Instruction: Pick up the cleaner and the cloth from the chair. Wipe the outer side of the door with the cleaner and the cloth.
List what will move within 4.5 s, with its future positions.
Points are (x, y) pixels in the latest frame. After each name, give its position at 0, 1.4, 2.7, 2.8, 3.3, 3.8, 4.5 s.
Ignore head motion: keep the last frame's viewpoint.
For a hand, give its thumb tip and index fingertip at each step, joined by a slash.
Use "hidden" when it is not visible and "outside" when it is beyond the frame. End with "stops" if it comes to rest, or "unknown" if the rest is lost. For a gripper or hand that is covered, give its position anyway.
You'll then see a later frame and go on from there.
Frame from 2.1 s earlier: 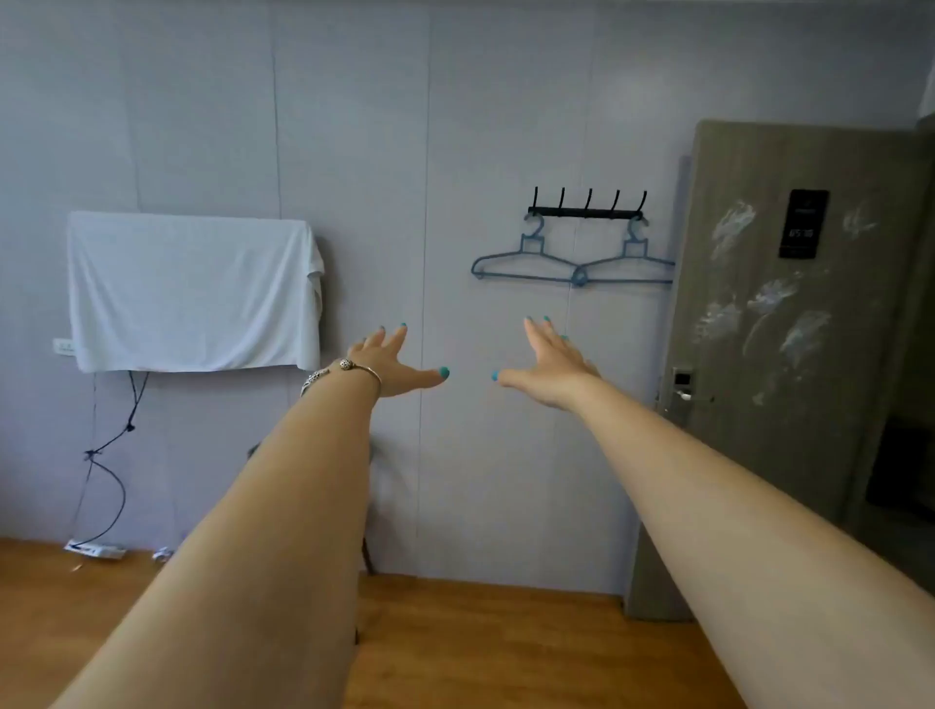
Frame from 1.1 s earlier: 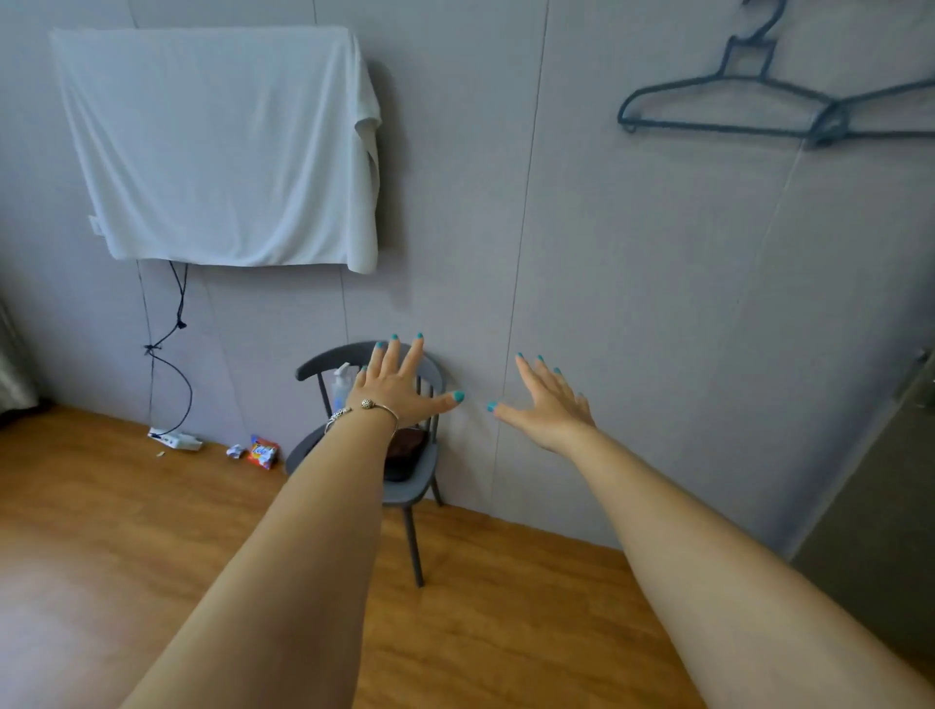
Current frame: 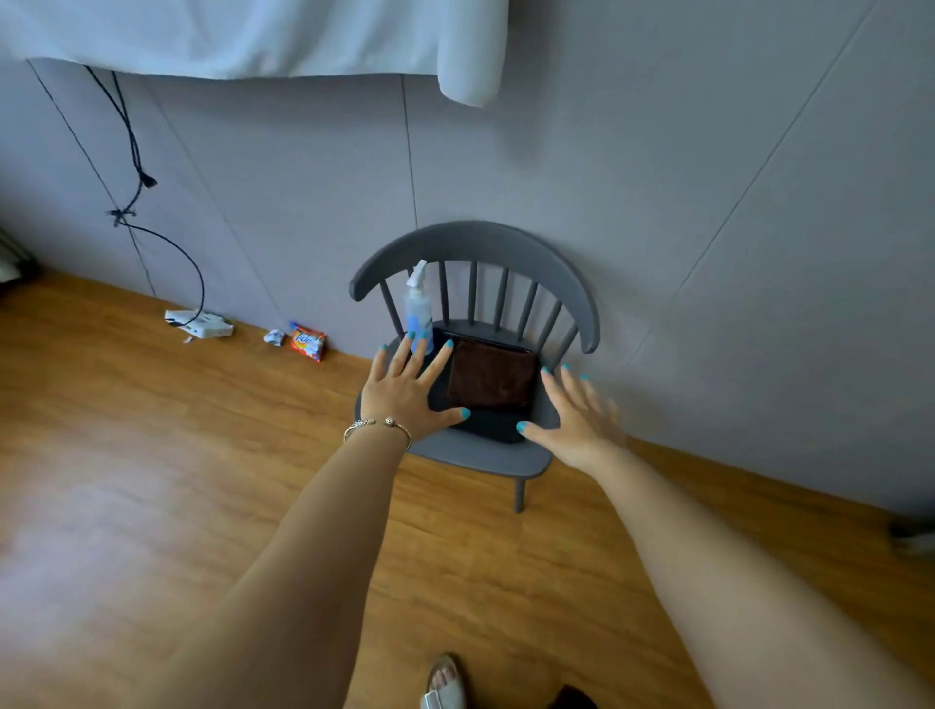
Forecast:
blue and white spray bottle: (419, 310) (421, 304) (430, 282) (434, 273) (457, 228) (640, 250) outside
brown cloth: (491, 377) (491, 377) (468, 344) (472, 333) (519, 275) (680, 337) outside
left hand: (468, 401)/(446, 337) (429, 316)/(425, 277) (441, 282)/(429, 237) (449, 273)/(434, 224) (496, 213)/(482, 143) (694, 251)/(721, 149) outside
right hand: (520, 419)/(546, 365) (458, 385)/(478, 359) (461, 327)/(468, 324) (465, 315)/(471, 308) (514, 257)/(521, 244) (685, 306)/(702, 296) outside

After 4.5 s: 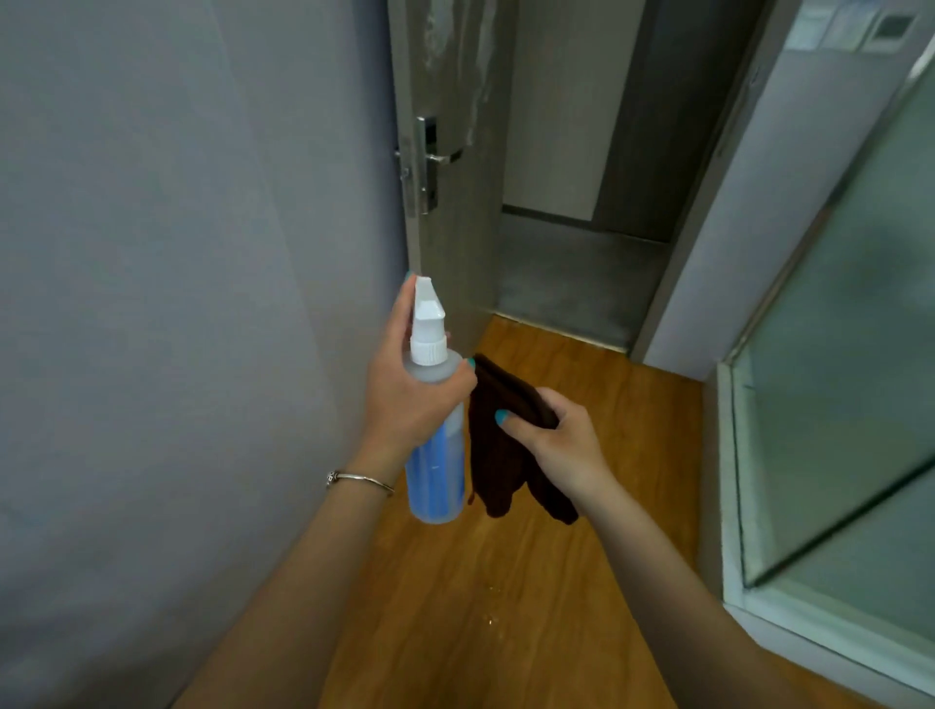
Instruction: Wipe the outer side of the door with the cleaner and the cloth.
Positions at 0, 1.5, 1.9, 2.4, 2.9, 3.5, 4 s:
blue and white spray bottle: (434, 412) (574, 101) (546, 68) outside outside outside outside
brown cloth: (510, 439) (601, 122) (562, 101) outside outside outside outside
left hand: (469, 364)/(418, 277) (574, 68)/(555, 21) (546, 32)/outside outside outside outside outside
right hand: (501, 414)/(502, 399) (598, 96)/(599, 90) (562, 75)/(563, 69) outside outside outside outside

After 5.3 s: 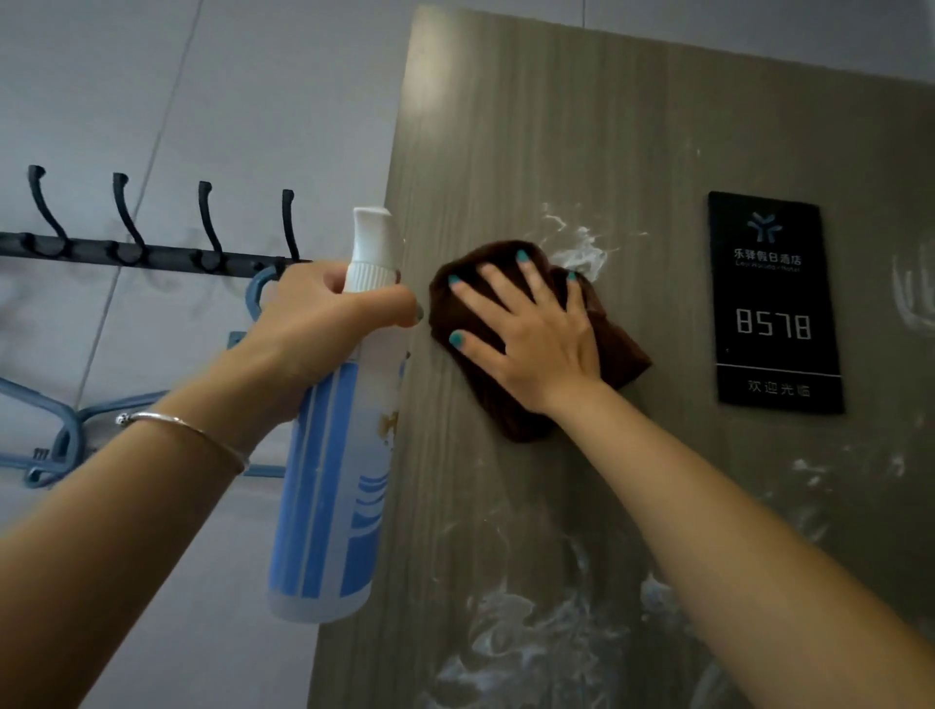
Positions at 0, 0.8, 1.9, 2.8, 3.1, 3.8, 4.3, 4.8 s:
blue and white spray bottle: (342, 431) (395, 432) (391, 397) (389, 402) (391, 404) (330, 432) (290, 442) (283, 486)
brown cloth: (526, 339) (548, 311) (575, 339) (613, 210) (633, 219) (652, 270) (444, 316) (657, 337)
left hand: (429, 313)/(409, 304) (459, 306)/(435, 299) (449, 296)/(432, 290) (457, 291)/(435, 294) (453, 291)/(436, 297) (392, 332)/(396, 322) (359, 344)/(369, 327) (358, 392)/(365, 361)
right hand: (461, 330)/(458, 274) (483, 298)/(487, 246) (521, 327)/(537, 260) (560, 185)/(579, 144) (586, 181)/(623, 146) (602, 242)/(627, 202) (374, 307)/(389, 250) (624, 297)/(662, 264)

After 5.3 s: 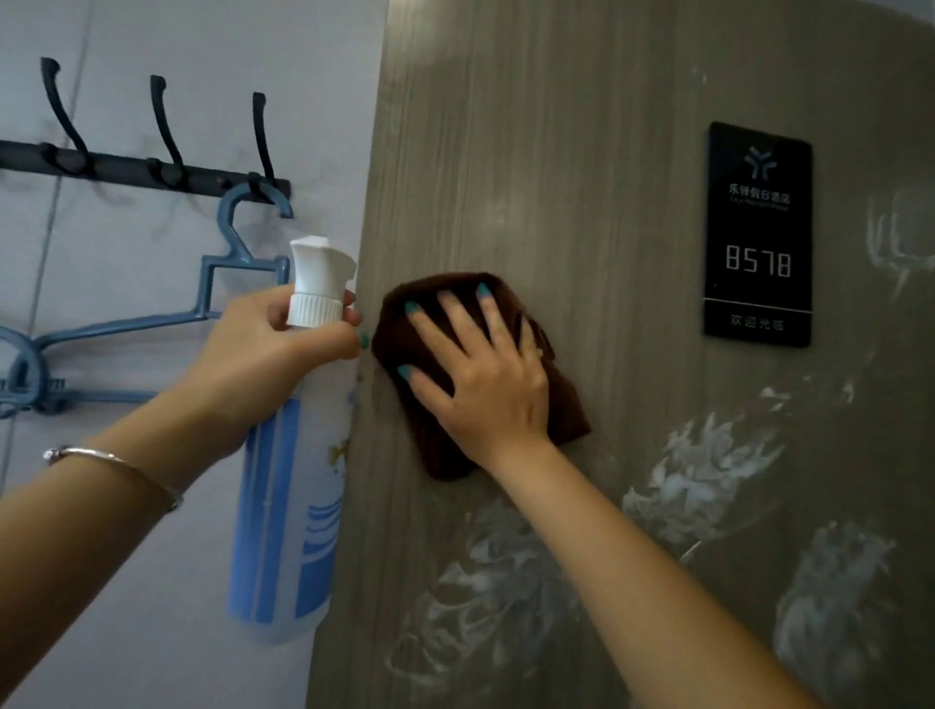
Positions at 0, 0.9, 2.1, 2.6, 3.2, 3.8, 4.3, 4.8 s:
blue and white spray bottle: (297, 450) (231, 503) (365, 250) (436, 220) (437, 227) (360, 272) (315, 260) (287, 334)
brown cloth: (473, 374) (437, 383) (492, 84) (679, 67) (628, 62) (671, 90) (457, 133) (490, 109)
left hand: (378, 348)/(372, 312) (307, 377)/(298, 331) (438, 135)/(414, 144) (503, 101)/(481, 116) (499, 113)/(484, 129) (429, 162)/(416, 172) (387, 130)/(378, 136) (357, 210)/(361, 196)
right hand: (415, 366)/(421, 312) (375, 364)/(399, 307) (443, 51)/outside (652, 20)/(703, 6) (580, 16)/outside (637, 45)/(675, 22) (392, 107)/(399, 48) (427, 76)/(447, 31)

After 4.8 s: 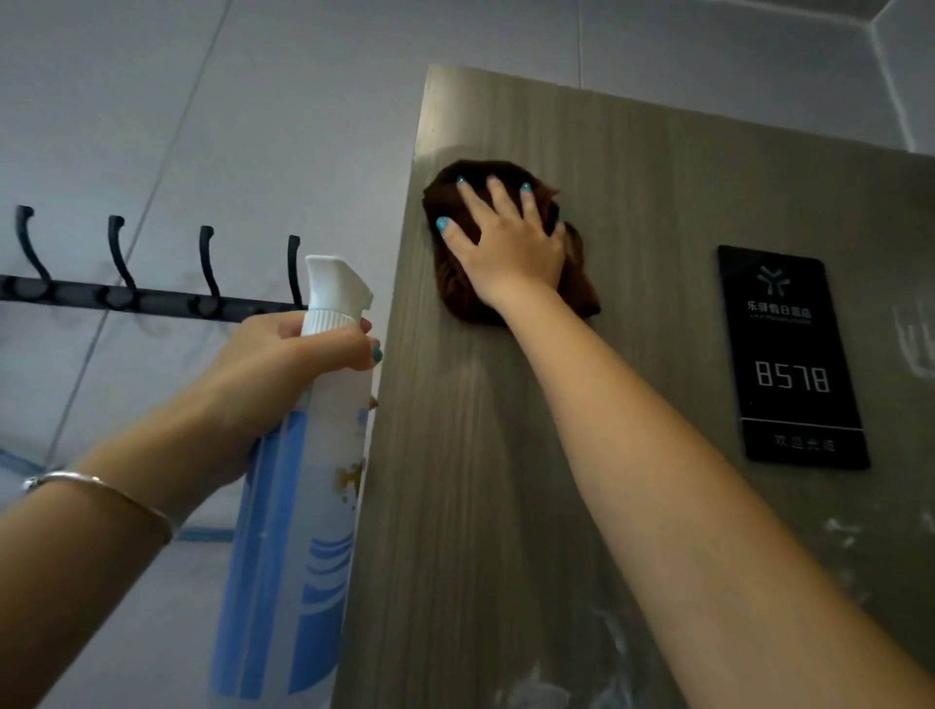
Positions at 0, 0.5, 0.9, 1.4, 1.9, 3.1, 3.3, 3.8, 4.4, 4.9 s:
blue and white spray bottle: (299, 490) (341, 542) (394, 614) outside outside outside outside outside outside outside
brown cloth: (504, 244) (507, 488) (640, 328) (679, 505) outside outside outside outside (573, 637) outside
left hand: (379, 362)/(383, 338) (408, 402)/(410, 390) (469, 486)/(463, 423) outside outside outside outside outside outside outside
right hand: (446, 221)/(464, 183) (437, 484)/(439, 425) (590, 309)/(602, 266) (625, 492)/(631, 435) outside outside outside outside (505, 620)/(536, 546) outside

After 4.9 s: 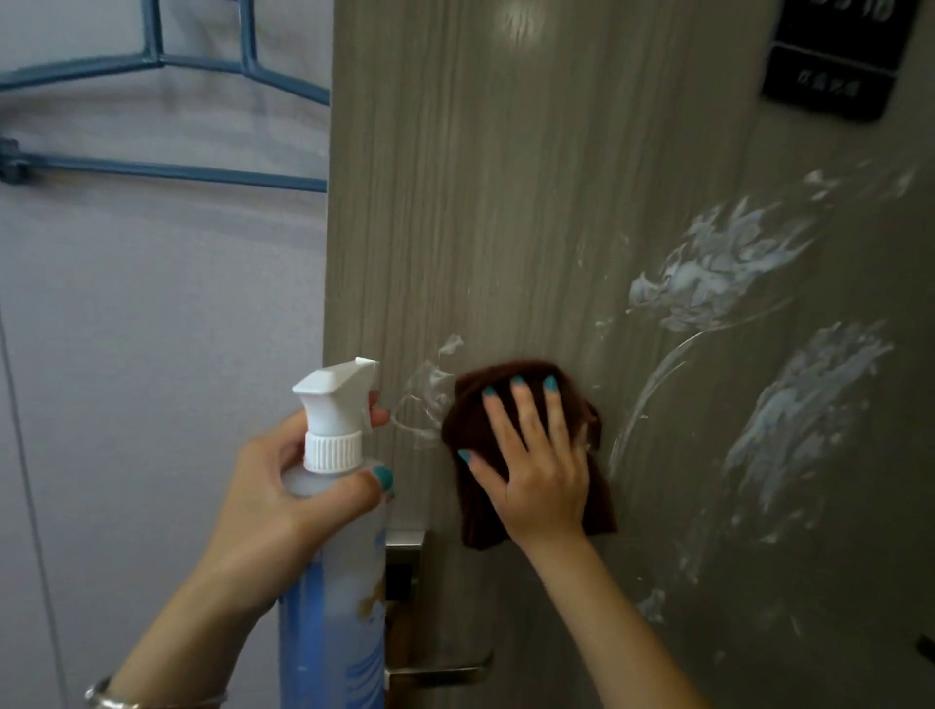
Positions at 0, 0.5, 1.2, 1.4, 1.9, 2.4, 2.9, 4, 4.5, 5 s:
blue and white spray bottle: (333, 556) (379, 512) (319, 513) (272, 560) (200, 606) (271, 570) (287, 506) (175, 556) (238, 563) (396, 691)
brown cloth: (526, 453) (555, 334) (514, 291) (445, 467) (452, 342) (520, 268) (548, 256) (501, 499) (537, 522) (593, 558)
left hand: (381, 496)/(388, 414) (424, 422)/(422, 362) (363, 424)/(360, 363) (319, 465)/(313, 388) (258, 493)/(249, 401) (324, 469)/(314, 379) (344, 444)/(341, 356) (248, 547)/(275, 450) (294, 517)/(321, 437) (437, 666)/(531, 516)
right hand: (470, 440)/(494, 388) (510, 312)/(549, 264) (449, 271)/(483, 209) (387, 465)/(390, 410) (386, 347)/(391, 288) (459, 247)/(485, 186) (498, 211)/(548, 168) (455, 484)/(455, 441) unknown

